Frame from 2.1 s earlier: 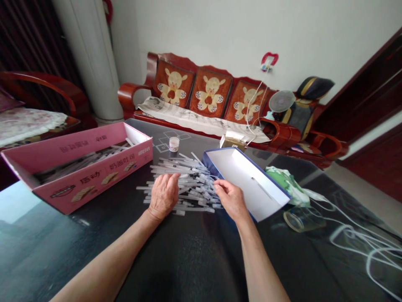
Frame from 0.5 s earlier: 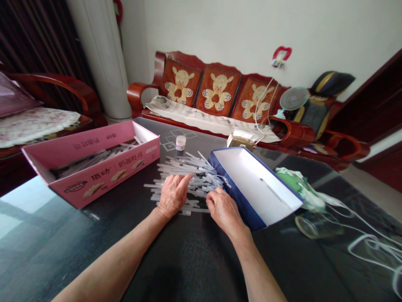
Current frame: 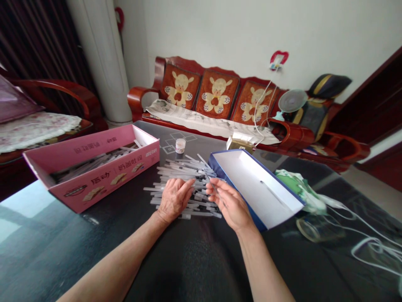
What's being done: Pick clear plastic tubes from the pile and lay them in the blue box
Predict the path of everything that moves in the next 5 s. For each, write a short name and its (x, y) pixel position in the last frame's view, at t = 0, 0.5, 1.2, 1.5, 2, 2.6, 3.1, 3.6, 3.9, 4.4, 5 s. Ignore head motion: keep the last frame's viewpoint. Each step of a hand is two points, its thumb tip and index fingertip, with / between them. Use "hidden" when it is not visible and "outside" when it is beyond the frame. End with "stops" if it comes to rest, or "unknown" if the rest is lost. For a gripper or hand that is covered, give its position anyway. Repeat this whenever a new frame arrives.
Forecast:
thin pen refill: (207, 177) (205, 185) (204, 187) (204, 186) hidden hidden hidden hidden hidden hidden hidden
left hand: (192, 188)/(194, 181) (191, 189)/(195, 182) (195, 192)/(196, 186) (193, 192)/(201, 184) (188, 188)/(197, 181) (187, 187)/(194, 179) (191, 188)/(193, 180) (196, 193)/(198, 187) (197, 195)/(201, 189) stops
right hand: (218, 187)/(211, 181) (219, 184)/(212, 184) (216, 184)/(218, 183) (210, 187)/(209, 188) (223, 185)/(220, 181) (205, 203)/(204, 205) (203, 205)/(201, 206) (207, 193)/(206, 190) (206, 194)/(203, 192) stops

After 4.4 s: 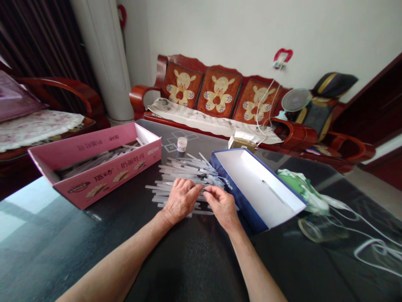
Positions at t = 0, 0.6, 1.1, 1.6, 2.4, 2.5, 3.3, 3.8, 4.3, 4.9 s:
clear plastic pen tube: hidden hidden hidden hidden hidden hidden (185, 177) (185, 172) (194, 180) (204, 190)
left hand: (198, 192)/(203, 186) (200, 193)/(204, 187) (200, 194)/(204, 189) (201, 195)/(205, 190) (201, 197)/(206, 192) (201, 197)/(205, 192) (185, 174)/(189, 174) (184, 177)/(187, 171) (193, 187)/(195, 180) (198, 195)/(204, 188)
right hand: (205, 192)/(204, 191) (207, 193)/(205, 192) (207, 193)/(205, 195) (209, 191)/(206, 199) (208, 191)/(208, 203) (208, 190)/(208, 203) (196, 195)/(192, 204) (190, 216)/(188, 214) (203, 202)/(201, 201) (212, 194)/(208, 193)

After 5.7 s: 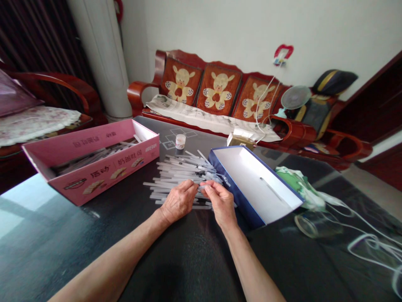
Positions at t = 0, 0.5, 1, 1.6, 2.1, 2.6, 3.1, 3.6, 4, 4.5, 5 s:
clear plastic pen tube: (199, 185) (208, 181) (240, 183) (266, 185) (268, 189) stops
clear plastic pen tube: hidden hidden hidden hidden (192, 207) (211, 192) (191, 183) (183, 174) (185, 175) (188, 176) (191, 174)
thin pen refill: hidden hidden hidden hidden hidden hidden hidden (211, 171) (211, 168) (216, 175) (224, 172)
left hand: (194, 191)/(196, 195) (194, 186)/(196, 179) (191, 186)/(195, 173) (186, 184)/(192, 172) (183, 183)/(190, 175) (185, 181)/(188, 173) (192, 182)/(194, 178) (184, 178)/(186, 173) (185, 180)/(189, 174) (188, 182)/(191, 176) (189, 183)/(193, 175)
right hand: (206, 186)/(205, 183) (212, 183)/(211, 181) (223, 178)/(219, 177) (278, 196)/(276, 193) (207, 205)/(203, 207) (215, 194)/(213, 193) (193, 204)/(190, 201) (219, 174)/(214, 172) (221, 174)/(216, 174) (223, 183)/(220, 180) (242, 169)/(233, 169)

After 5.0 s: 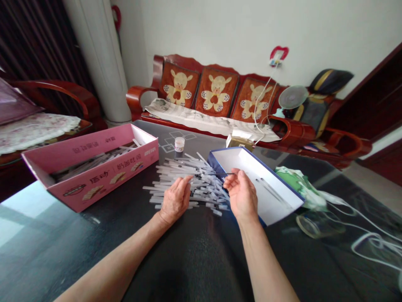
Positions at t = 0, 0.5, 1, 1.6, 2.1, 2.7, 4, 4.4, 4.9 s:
clear plastic pen tube: (190, 177) (194, 183) (194, 188) (197, 183) (191, 178) (189, 178) (196, 185) (195, 186) (198, 188)
thin pen refill: (223, 174) (209, 181) (200, 186) (199, 182) hidden hidden hidden hidden hidden
left hand: (188, 186)/(193, 178) (192, 191)/(198, 181) (195, 189)/(194, 186) (191, 190)/(198, 179) (185, 184)/(191, 177) (186, 185)/(192, 177) (194, 190)/(198, 185) (194, 189)/(195, 184) (196, 192)/(198, 188)
right hand: (241, 170)/(232, 170) (229, 174)/(221, 175) (206, 183)/(203, 180) (201, 186)/(198, 184) (207, 189)/(204, 188) (200, 187)/(199, 188) (200, 189)/(198, 187) (198, 190)/(198, 186) (203, 185)/(202, 197)

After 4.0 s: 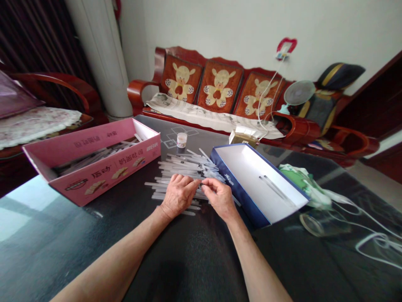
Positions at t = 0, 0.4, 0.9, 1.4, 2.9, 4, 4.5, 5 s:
clear plastic pen cap: hidden hidden hidden hidden hidden (219, 209) (218, 195) (210, 184)
right hand: (203, 186)/(201, 184) (201, 187)/(200, 183) (206, 181)/(204, 194) (208, 182)/(206, 194) (209, 176)/(205, 190) (223, 211)/(220, 211) (222, 197)/(219, 199) (214, 186)/(211, 184)

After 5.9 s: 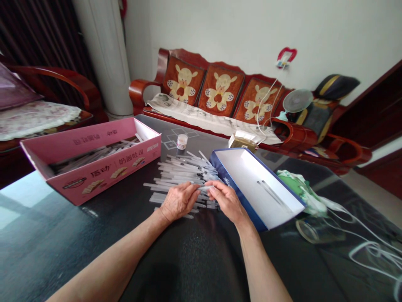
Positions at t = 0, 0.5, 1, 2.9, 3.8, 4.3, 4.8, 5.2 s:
clear plastic pen tube: (201, 189) (200, 188) (203, 185) (266, 195) stops
thin pen refill: hidden hidden hidden hidden hidden (205, 166) (208, 167) (217, 175)
clear plastic pen cap: (206, 188) (203, 187) (209, 185) (257, 183) (257, 183) (257, 183) (257, 183) hidden
left hand: (198, 193)/(200, 188) (197, 191)/(196, 191) (191, 185)/(195, 179) (187, 185)/(194, 176) (193, 186)/(198, 178) (191, 184)/(195, 177) stops

